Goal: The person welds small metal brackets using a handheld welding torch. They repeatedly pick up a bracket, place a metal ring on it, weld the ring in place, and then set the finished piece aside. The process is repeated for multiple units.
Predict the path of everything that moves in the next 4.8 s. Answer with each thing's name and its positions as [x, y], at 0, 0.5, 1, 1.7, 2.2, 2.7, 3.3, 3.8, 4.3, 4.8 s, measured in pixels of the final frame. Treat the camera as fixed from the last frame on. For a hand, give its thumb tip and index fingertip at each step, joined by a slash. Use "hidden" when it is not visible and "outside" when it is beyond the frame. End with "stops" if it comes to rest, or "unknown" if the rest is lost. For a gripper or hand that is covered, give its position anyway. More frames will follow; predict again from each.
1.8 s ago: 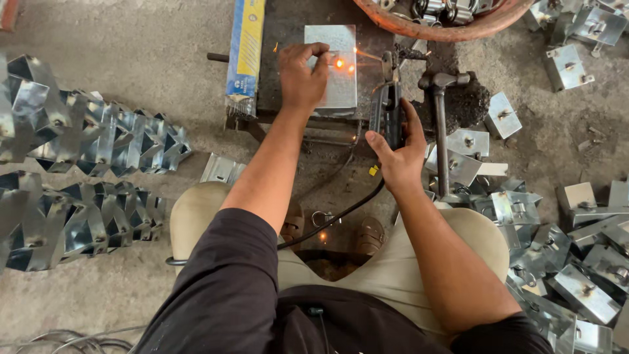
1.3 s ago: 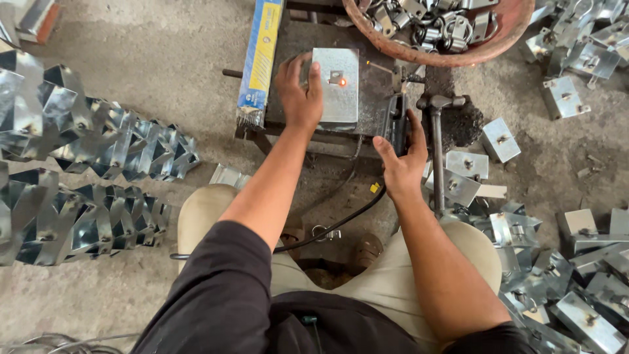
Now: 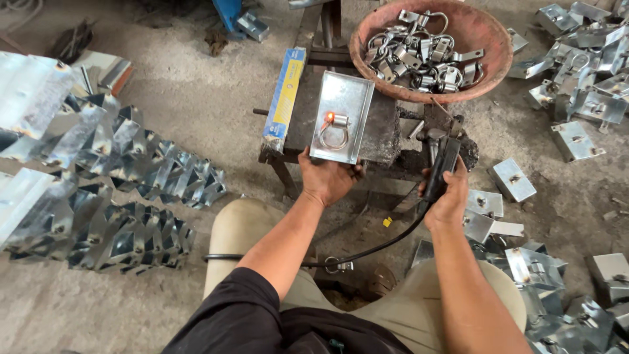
black welding electrode holder with cable: [444, 165] [427, 160] [392, 167] [387, 168] [386, 168] [381, 168] [428, 151] [351, 164] stops
galvanized box bracket with attached ring: [342, 117] [353, 132] stops
left hand: [305, 145]/[351, 146] [326, 155]/[327, 109] [319, 159]/[322, 111] [321, 157]/[323, 109] [321, 157]/[322, 109] [321, 156]/[321, 108] [358, 222]/[364, 185] [371, 228]/[376, 208] [371, 223]/[379, 204] [371, 224]/[378, 202]
right hand: [448, 175]/[452, 151] [421, 170]/[436, 153] [378, 180]/[403, 156] [374, 183]/[396, 160] [371, 182]/[395, 157] [367, 184]/[392, 159] [423, 165]/[431, 146] [351, 184]/[358, 165] [355, 178]/[362, 160] [352, 179]/[359, 161]

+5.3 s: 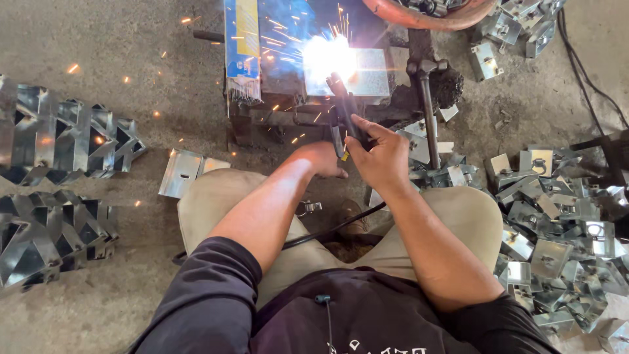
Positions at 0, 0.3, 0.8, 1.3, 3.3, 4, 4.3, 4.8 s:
black welding electrode holder with cable: [345, 113] [344, 114] [415, 104] [524, 199] hidden hidden hidden hidden
galvanized slotted box bracket: hidden hidden hidden hidden hidden [216, 189] [206, 192] [212, 165]
left hand: [344, 178]/[335, 164] [345, 180]/[342, 164] [346, 180]/[344, 148] [312, 100]/[303, 45] [218, 152]/[213, 146] [242, 208]/[230, 206] [244, 192]/[229, 197] [193, 176]/[194, 173]
right hand: [349, 139]/[355, 115] [349, 141]/[354, 117] [412, 130]/[427, 94] [566, 213]/[521, 185] [536, 231]/[537, 237] [403, 170]/[404, 168] [394, 170]/[395, 164] [399, 151]/[400, 148]

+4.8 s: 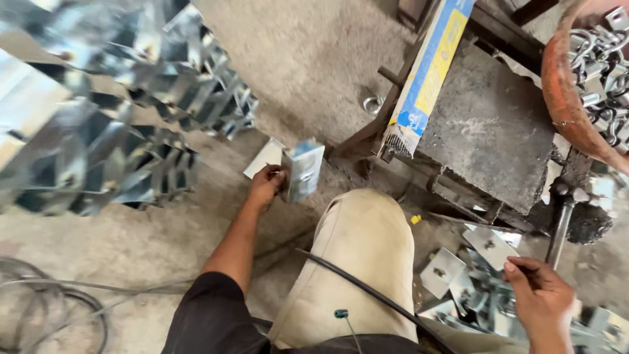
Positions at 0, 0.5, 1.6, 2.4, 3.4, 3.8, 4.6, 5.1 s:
galvanized slotted box bracket: [303, 171] [446, 193] [485, 186] [485, 186] [455, 207] [452, 206] [453, 207] [456, 203]
metal ring with strap tab: hidden hidden [593, 152] outside [493, 184] [475, 184] [476, 192] [469, 187]
metal-handled hammer: [561, 224] [561, 224] [561, 224] [561, 224] [539, 232] [529, 219] outside [600, 281]
left hand: [283, 172]/[283, 169] [403, 190]/[405, 181] [592, 171]/[579, 150] outside [506, 163]/[503, 165] [492, 163]/[488, 158] [497, 170]/[486, 166] [483, 167]/[481, 160]
right hand: [510, 268]/[510, 264] [510, 253]/[506, 249] [491, 247]/[486, 234] [587, 269]/[589, 256] [511, 247]/[522, 245] [508, 246]/[520, 239] outside [552, 321]/[537, 324]

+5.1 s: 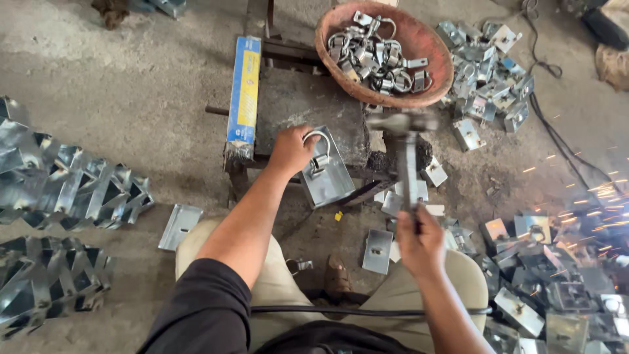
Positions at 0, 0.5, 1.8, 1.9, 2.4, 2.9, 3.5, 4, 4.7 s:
black welding electrode holder with cable: hidden hidden hidden hidden [496, 249] [388, 157] [341, 150] stops
galvanized slotted box bracket: [325, 171] [323, 167] [302, 122] [303, 124] [310, 124] [306, 122] [304, 120] stops
metal ring with strap tab: [318, 153] [320, 150] [307, 118] [308, 120] [311, 116] [308, 118] [306, 114] [306, 112] hidden
metal-handled hammer: [408, 165] [352, 192] [397, 163] stops
left hand: [317, 134]/[313, 130] [314, 133]/[306, 128] [305, 114]/[305, 108] [306, 114]/[306, 109] [306, 113]/[305, 105] [304, 112]/[304, 109] [301, 110]/[301, 106] [301, 108]/[301, 105] [295, 109]/[298, 104]
right hand: [401, 213]/[400, 223] [364, 226]/[370, 215] [472, 249]/[490, 246] [475, 275]/[487, 284] [499, 241]/[497, 238] [404, 160]/[383, 162] [325, 170]/[349, 148] [319, 169]/[345, 147] [318, 169]/[343, 145]

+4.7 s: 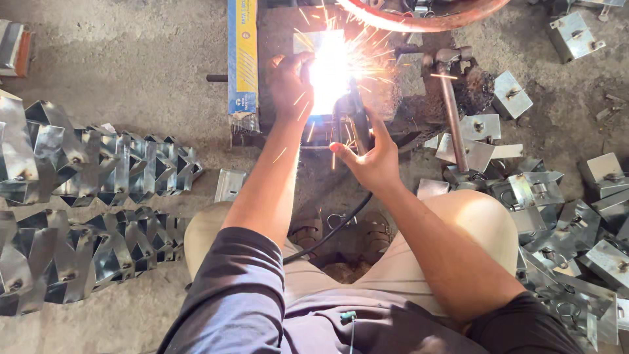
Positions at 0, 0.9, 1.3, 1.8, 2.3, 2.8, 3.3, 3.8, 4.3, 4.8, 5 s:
black welding electrode holder with cable: [356, 118] [380, 112] [412, 100] [437, 110] [452, 112] [447, 108] [378, 133] [361, 140] stops
galvanized slotted box bracket: [320, 73] [319, 74] [314, 80] [306, 76] [335, 98] [340, 72] [327, 102] [330, 96] stops
metal ring with strap tab: hidden [320, 72] [313, 72] [298, 75] [334, 81] [345, 63] [324, 100] hidden hidden hidden hidden
left hand: [308, 64]/[310, 56] [309, 65]/[308, 57] [309, 91]/[270, 73] [311, 112]/[275, 98] [296, 138]/[359, 133] [300, 121]/[320, 95] [284, 141]/[278, 78] [288, 138]/[281, 74] stops
right hand: [331, 146]/[365, 106] [351, 138]/[392, 98] [399, 113]/[417, 90] [431, 127]/[442, 99] [452, 126]/[451, 103] [449, 123]/[446, 104] [368, 156]/[391, 120] [347, 167]/[372, 131] [342, 165]/[370, 130] stops

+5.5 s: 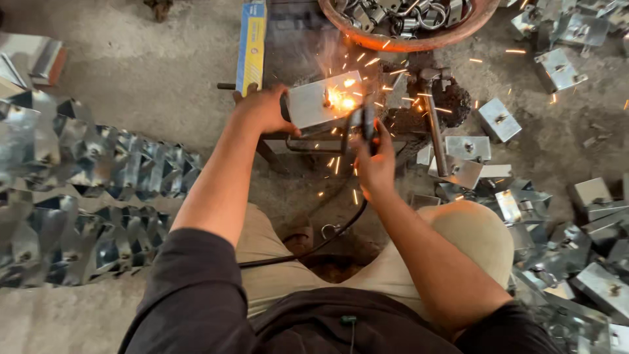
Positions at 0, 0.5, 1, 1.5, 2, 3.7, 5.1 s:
black welding electrode holder with cable: [365, 128] [330, 141] [342, 140] [340, 137] [343, 137] [555, 305] hidden
galvanized slotted box bracket: [325, 100] [325, 104] [325, 104] [325, 104] [325, 104] [357, 106] hidden
left hand: [295, 139]/[283, 88] [343, 217]/[345, 193] [342, 215]/[343, 195] [341, 214]/[342, 196] [342, 215]/[344, 193] [378, 153]/[389, 99] [251, 201]/[251, 197]
right hand: [355, 141]/[371, 120] [344, 160]/[343, 138] [349, 159]/[351, 137] [347, 157]/[349, 134] [350, 157]/[351, 134] [582, 307]/[537, 292] outside

